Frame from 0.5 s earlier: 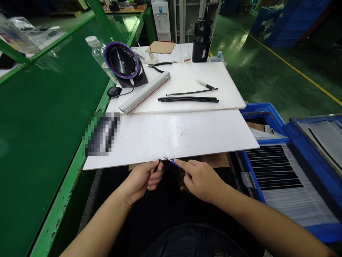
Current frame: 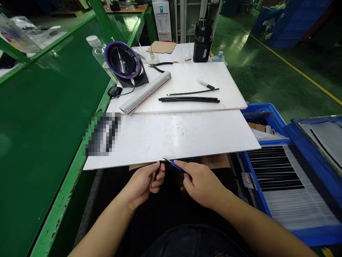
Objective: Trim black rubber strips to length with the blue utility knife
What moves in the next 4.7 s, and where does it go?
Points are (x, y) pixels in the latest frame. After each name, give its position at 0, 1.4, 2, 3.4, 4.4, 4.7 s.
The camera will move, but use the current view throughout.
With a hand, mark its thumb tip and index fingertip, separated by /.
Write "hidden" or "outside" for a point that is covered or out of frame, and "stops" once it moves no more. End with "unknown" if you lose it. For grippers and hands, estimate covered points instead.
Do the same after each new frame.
black rubber strip: (157, 173) (160, 163) (157, 172) (161, 163) stops

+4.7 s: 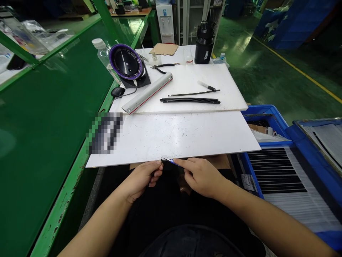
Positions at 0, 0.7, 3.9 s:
blue utility knife: (173, 162) (174, 165) (188, 149)
black rubber strip: (161, 162) (161, 161) (219, 133)
white model train carriage shell: (148, 94) (148, 94) (189, 124)
left hand: (163, 161)/(160, 170) (162, 161)/(160, 170) (109, 132)/(136, 132)
right hand: (187, 171)/(173, 160) (185, 172)/(172, 160) (305, 123)/(307, 122)

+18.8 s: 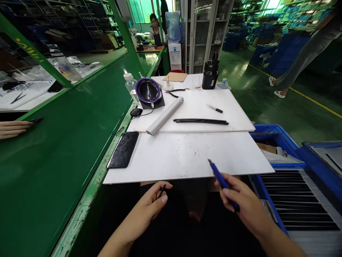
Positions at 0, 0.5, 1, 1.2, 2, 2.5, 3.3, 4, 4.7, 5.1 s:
blue utility knife: (223, 184) (191, 194) (167, 207) (159, 213) (167, 213) (184, 211) (175, 214) (193, 212) (201, 211) (205, 210)
black rubber strip: (161, 191) (132, 192) (118, 194) (119, 194) (126, 198) (127, 198) (127, 198) stops
left hand: (168, 193)/(171, 187) (140, 195)/(145, 178) (122, 196)/(132, 189) (124, 197)/(132, 193) (132, 199)/(137, 196) (132, 199)/(137, 197) (133, 199)/(137, 196) (133, 198)/(138, 196) (135, 198)/(139, 198) (136, 197)/(140, 198)
right hand: (222, 185)/(214, 175) (194, 199)/(186, 192) (167, 217)/(159, 213) (149, 218)/(147, 216) (156, 213)/(154, 209) (174, 208)/(171, 206) (165, 211)/(163, 209) (184, 207)/(180, 206) (194, 205)/(189, 204) (201, 211)/(196, 208)

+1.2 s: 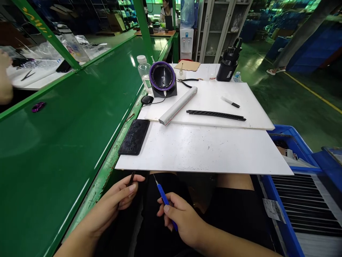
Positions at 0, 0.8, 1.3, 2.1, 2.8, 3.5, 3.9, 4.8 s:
blue utility knife: (165, 201) (174, 202) (191, 201) (181, 203) (199, 203) (207, 203) (210, 203) (215, 184)
black rubber strip: (131, 180) (137, 184) (138, 184) (138, 184) (139, 184) (139, 184) (140, 183) (164, 188)
left hand: (137, 183)/(143, 180) (144, 186)/(147, 183) (144, 186)/(147, 184) (144, 185)/(147, 183) (144, 185)/(148, 184) (146, 185)/(148, 185) (147, 185)/(149, 185) (178, 201)/(174, 183)
right hand: (162, 206)/(158, 204) (169, 201)/(166, 198) (187, 199)/(183, 197) (179, 201)/(175, 199) (198, 199)/(191, 197) (207, 198)/(200, 196) (211, 204)/(205, 201) (225, 190)/(216, 183)

